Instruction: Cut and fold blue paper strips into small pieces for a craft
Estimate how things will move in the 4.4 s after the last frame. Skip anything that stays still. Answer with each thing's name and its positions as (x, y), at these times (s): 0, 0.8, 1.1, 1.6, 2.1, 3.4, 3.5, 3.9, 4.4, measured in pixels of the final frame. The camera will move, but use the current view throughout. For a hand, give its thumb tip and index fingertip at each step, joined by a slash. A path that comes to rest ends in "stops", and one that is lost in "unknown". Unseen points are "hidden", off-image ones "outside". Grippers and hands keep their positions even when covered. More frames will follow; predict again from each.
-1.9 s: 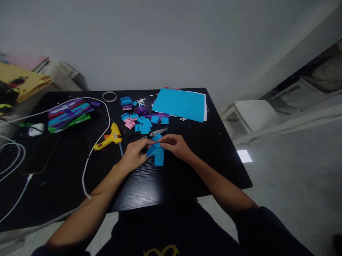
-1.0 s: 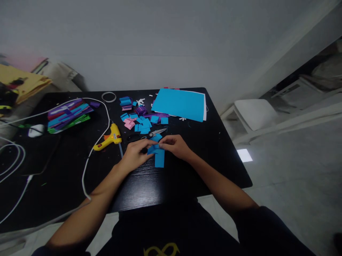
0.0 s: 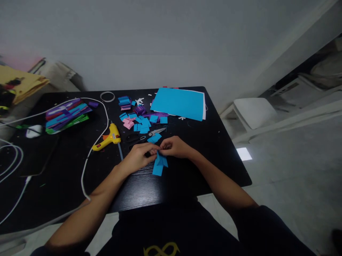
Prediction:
creased blue paper strip: (160, 161) (159, 158) (158, 155) (158, 158) (157, 154) (159, 152) (159, 152) (161, 154) (158, 159)
left hand: (157, 154)/(161, 151) (159, 153)/(159, 148) (157, 152)/(158, 147) (155, 151)/(158, 147) (152, 149)/(155, 144) (153, 149)/(154, 146) (153, 149)/(154, 146) (152, 145)/(152, 150) (154, 152)/(154, 150)
right hand: (159, 153)/(160, 152) (159, 151)/(159, 149) (162, 146)/(159, 147) (157, 150)/(158, 148) (161, 148)/(157, 143) (159, 149)/(163, 146) (159, 148)/(163, 146) (158, 150)/(159, 148) (158, 154)/(156, 153)

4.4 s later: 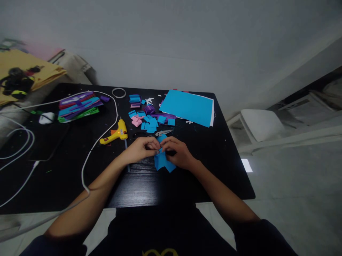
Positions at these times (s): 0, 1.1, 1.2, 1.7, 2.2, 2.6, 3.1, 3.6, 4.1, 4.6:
creased blue paper strip: (162, 160) (161, 166) (161, 167) (160, 166) (163, 163) (162, 163) (161, 164) (159, 160) stops
left hand: (159, 153)/(160, 150) (158, 156)/(158, 156) (158, 157)/(158, 157) (157, 158)/(158, 158) (158, 156)/(159, 155) (159, 154)/(159, 155) (159, 156)/(158, 155) (159, 150)/(159, 150) stops
right hand: (163, 154)/(162, 153) (160, 154)/(161, 153) (160, 155)/(161, 155) (165, 161)/(157, 159) (162, 159)/(160, 155) (161, 159)/(160, 154) (163, 158)/(157, 154) (162, 151)/(161, 147) stops

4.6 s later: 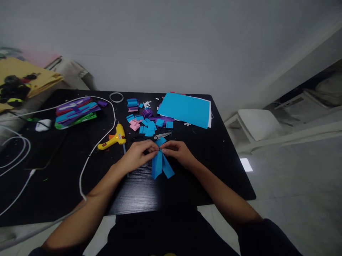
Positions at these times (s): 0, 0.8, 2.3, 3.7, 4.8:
creased blue paper strip: (159, 163) (159, 160) (160, 164) (160, 165) (159, 171)
left hand: (158, 151)/(158, 152) (157, 151)/(157, 151) (155, 155)/(156, 156) (158, 159)/(158, 160) (157, 163)/(152, 167)
right hand: (161, 152)/(160, 148) (161, 153)/(160, 149) (159, 161)/(159, 155) (159, 163)/(159, 155) (158, 166)/(157, 161)

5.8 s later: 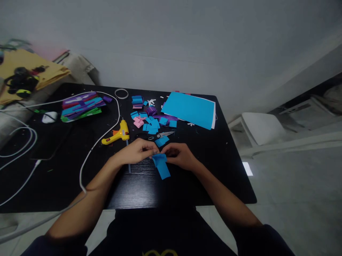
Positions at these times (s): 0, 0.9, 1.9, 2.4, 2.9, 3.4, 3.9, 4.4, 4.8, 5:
creased blue paper strip: (161, 163) (163, 154) (163, 150) stops
left hand: (155, 152)/(159, 155) (159, 151)/(159, 150) (156, 145)/(160, 147) (160, 142)/(161, 145) (164, 148)/(159, 150) (165, 149)/(161, 149) (164, 148)/(162, 146) (163, 147)/(157, 149) stops
right hand: (161, 162)/(161, 155) (164, 151)/(165, 148) (171, 138)/(168, 144) (165, 146)/(166, 147) (165, 145)/(166, 150) (164, 148)/(172, 153) (163, 148)/(169, 153) (163, 148)/(165, 149) (165, 145)/(166, 149) (165, 145)/(166, 150)

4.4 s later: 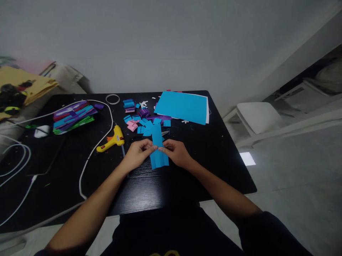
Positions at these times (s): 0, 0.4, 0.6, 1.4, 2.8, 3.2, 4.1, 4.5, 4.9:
left hand: (158, 148)/(153, 151) (158, 148)/(153, 152) (158, 148)/(153, 151) (157, 146)/(151, 149) (157, 147)/(151, 153) (159, 149)/(153, 154) (161, 151)/(154, 154) (158, 146)/(154, 147) (157, 145)/(147, 138)
right hand: (158, 149)/(161, 150) (160, 146)/(162, 149) (160, 145)/(162, 150) (162, 143)/(167, 151) (160, 146)/(161, 150) (161, 143)/(162, 139) (158, 148)/(157, 142) (160, 147)/(160, 145) (161, 146)/(161, 145)

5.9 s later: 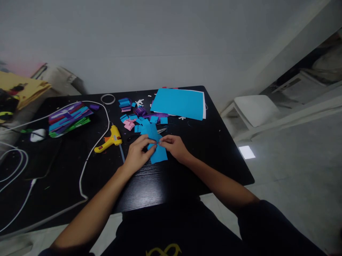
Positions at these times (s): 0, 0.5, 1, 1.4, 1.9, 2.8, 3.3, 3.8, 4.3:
creased blue paper strip: (157, 146) (157, 147) (158, 147) (159, 148) (159, 150) stops

